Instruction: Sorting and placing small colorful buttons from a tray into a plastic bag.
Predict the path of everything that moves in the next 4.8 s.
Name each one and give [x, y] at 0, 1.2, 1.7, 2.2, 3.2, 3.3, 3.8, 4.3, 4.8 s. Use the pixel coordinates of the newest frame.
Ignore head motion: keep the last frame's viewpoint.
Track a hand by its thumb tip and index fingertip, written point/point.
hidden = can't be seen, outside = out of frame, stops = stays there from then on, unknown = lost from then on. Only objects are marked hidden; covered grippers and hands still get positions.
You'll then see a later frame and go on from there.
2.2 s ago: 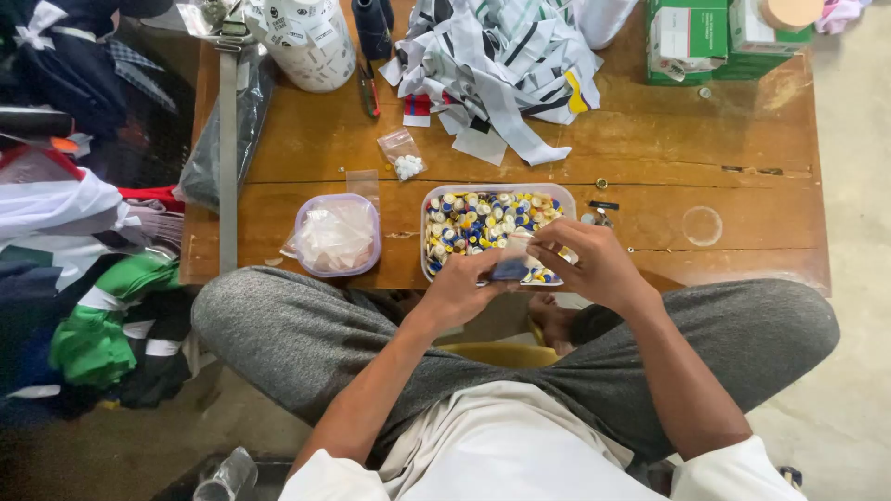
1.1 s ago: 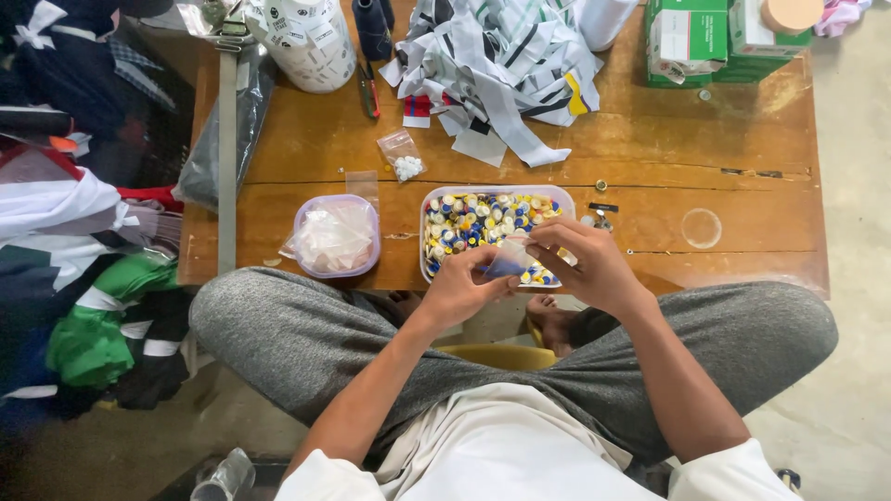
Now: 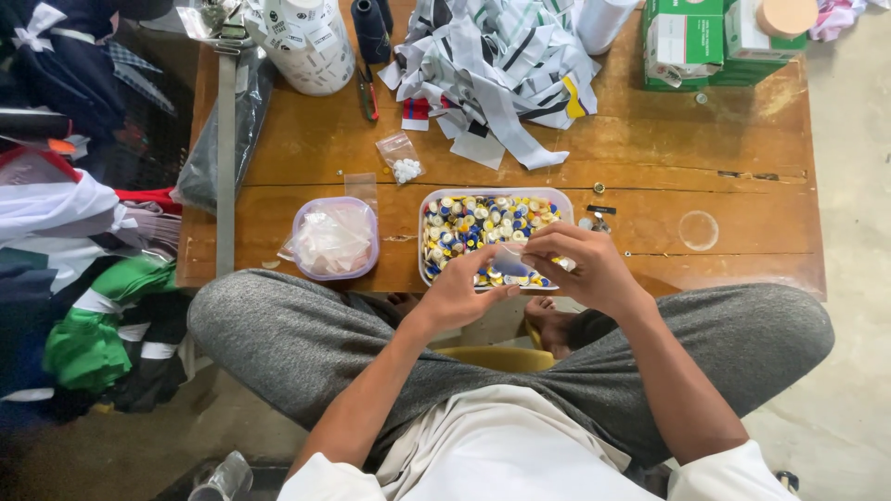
small clear zip bag with blue buttons: [510, 260] [490, 258] [486, 256] [481, 245] [493, 257] [495, 255] [496, 257] [488, 252] [485, 246]
left hand: [522, 291]/[519, 252] [511, 272]/[504, 240] [503, 268]/[501, 238] [501, 255]/[494, 229] [513, 268]/[498, 238] [514, 268]/[498, 239] [516, 271]/[500, 242] [511, 261]/[493, 234] [508, 255]/[486, 225]
right hand: [530, 259]/[521, 253] [527, 243]/[513, 224] [506, 253]/[513, 249] [521, 230]/[512, 216] [529, 236]/[517, 224] [525, 237]/[520, 219] [519, 240]/[510, 230] [505, 269]/[501, 243] [517, 231]/[511, 214]

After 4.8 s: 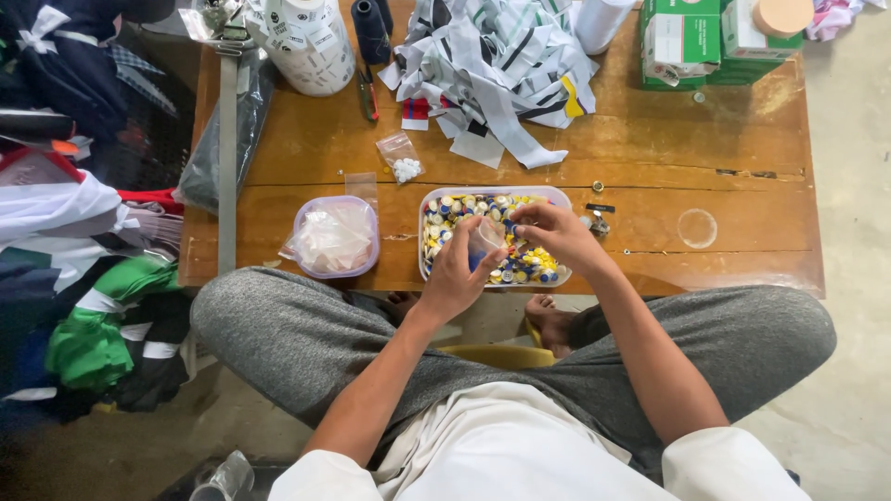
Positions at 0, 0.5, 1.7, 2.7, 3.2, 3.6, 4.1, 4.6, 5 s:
small clear zip bag with blue buttons: [484, 244] [482, 242] [493, 251] [503, 244] [504, 249] stops
left hand: [507, 252]/[486, 223] [508, 250]/[482, 218] [516, 263]/[498, 237] [510, 270]/[504, 251] [511, 277]/[506, 268] [519, 276]/[512, 266] [521, 277]/[514, 271] [517, 277]/[518, 267] [518, 278]/[525, 254]
right hand: [516, 229]/[511, 212] [518, 231]/[515, 211] [515, 235]/[515, 220] [521, 237]/[517, 229] [517, 242]/[514, 239] stops

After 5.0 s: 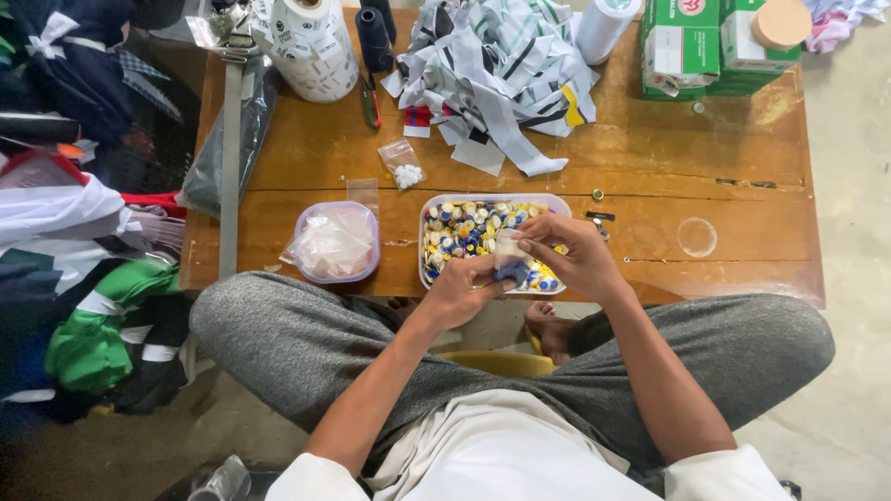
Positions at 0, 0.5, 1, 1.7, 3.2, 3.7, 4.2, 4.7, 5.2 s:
small clear zip bag with blue buttons: [511, 257] [508, 257] [513, 253] [507, 246] [473, 250] [471, 249] stops
left hand: [518, 285]/[525, 261] [513, 282]/[513, 269] [510, 277]/[508, 255] [505, 267]/[503, 249] [501, 255]/[486, 225] [495, 250]/[484, 223] [493, 249]/[485, 222] [485, 245]/[482, 221] [485, 244]/[482, 219]
right hand: [523, 246]/[520, 244] [522, 247]/[518, 243] [530, 241]/[523, 236] [525, 241]/[524, 234] [495, 277]/[491, 252] [509, 250]/[501, 238] [521, 233]/[508, 214] [531, 229]/[515, 208] [538, 227]/[521, 202]

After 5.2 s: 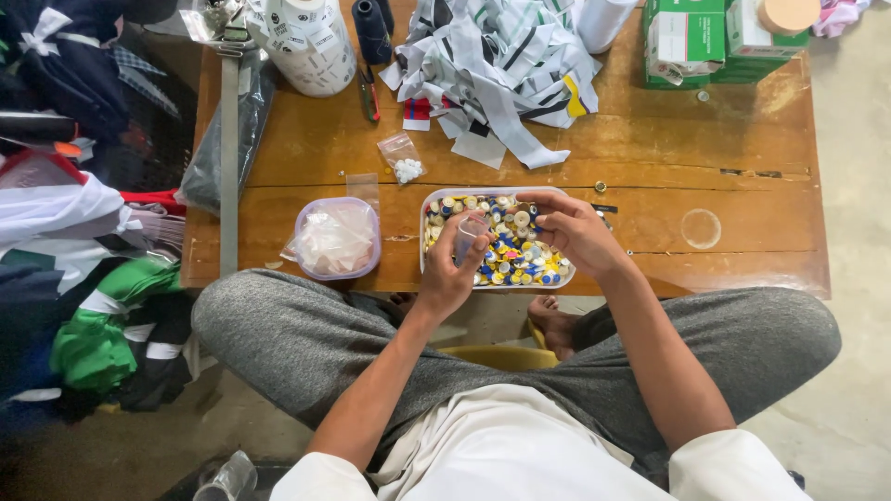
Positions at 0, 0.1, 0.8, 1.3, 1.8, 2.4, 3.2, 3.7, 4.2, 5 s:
small clear zip bag with blue buttons: [468, 238] [469, 238] [470, 240] [483, 248] [493, 256] [490, 254] [473, 242] stops
left hand: [486, 239]/[483, 214] [486, 240]/[483, 215] [488, 241]/[485, 216] [505, 255]/[496, 227] [518, 270]/[504, 239] [510, 261]/[505, 238] [497, 247]/[491, 218] stops
right hand: [540, 221]/[522, 196] [538, 221]/[520, 196] [518, 232]/[500, 221] [519, 236]/[511, 232] [511, 250]/[505, 241] [761, 420]/[813, 400] [504, 253]/[498, 221] [518, 226]/[510, 213] stops

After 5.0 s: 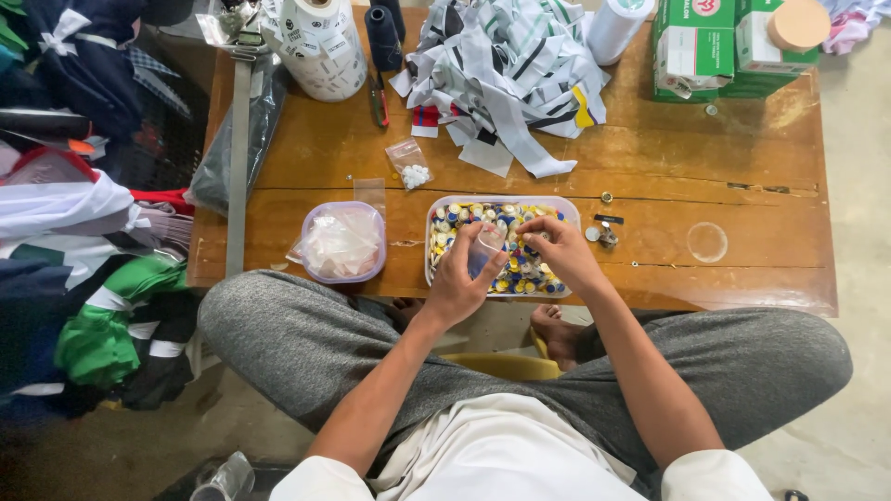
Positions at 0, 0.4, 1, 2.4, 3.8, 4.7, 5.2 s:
small clear zip bag with blue buttons: [484, 249] [484, 250] [486, 248] [488, 255] [498, 251] [508, 253] [508, 255]
left hand: [510, 257]/[494, 231] [509, 258]/[493, 231] [510, 257]/[494, 232] [515, 267]/[502, 238] [515, 269]/[506, 233] [518, 276]/[510, 255] [514, 274]/[504, 262]
right hand: [525, 239]/[518, 227] [532, 224]/[525, 214] [541, 226]/[530, 203] [525, 239]/[524, 230] [519, 252]/[516, 244] [532, 246]/[524, 240] [532, 247]/[524, 240]

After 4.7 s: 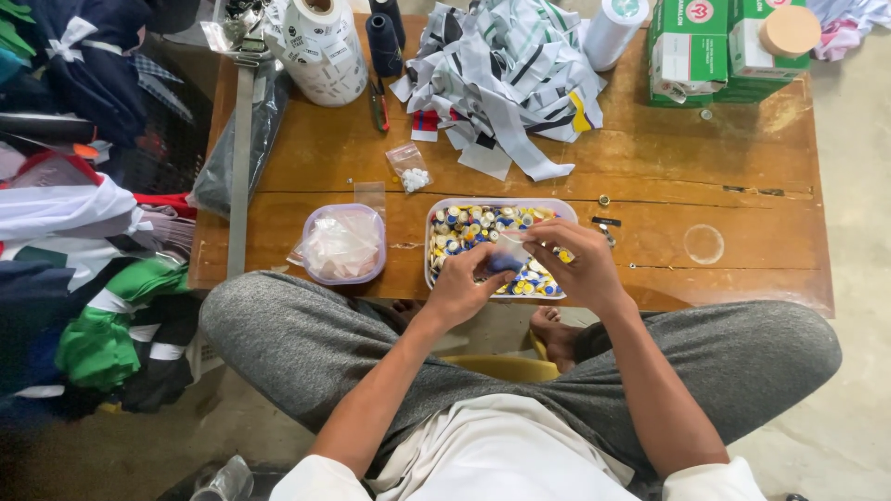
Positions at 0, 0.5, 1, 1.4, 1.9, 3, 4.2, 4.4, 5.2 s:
small clear zip bag with blue buttons: [507, 255] [506, 256] [507, 254] [493, 254] [487, 253] [473, 251] stops
left hand: [517, 277]/[508, 257] [513, 275]/[503, 264] [513, 270]/[515, 258] [525, 281]/[500, 227] [517, 264]/[492, 233] [500, 253]/[488, 235] stops
right hand: [530, 247]/[522, 241] [530, 248]/[522, 241] [527, 247]/[521, 242] [515, 254]/[512, 250] [523, 255]/[507, 236] [521, 233]/[511, 223] [520, 240]/[516, 217] stops

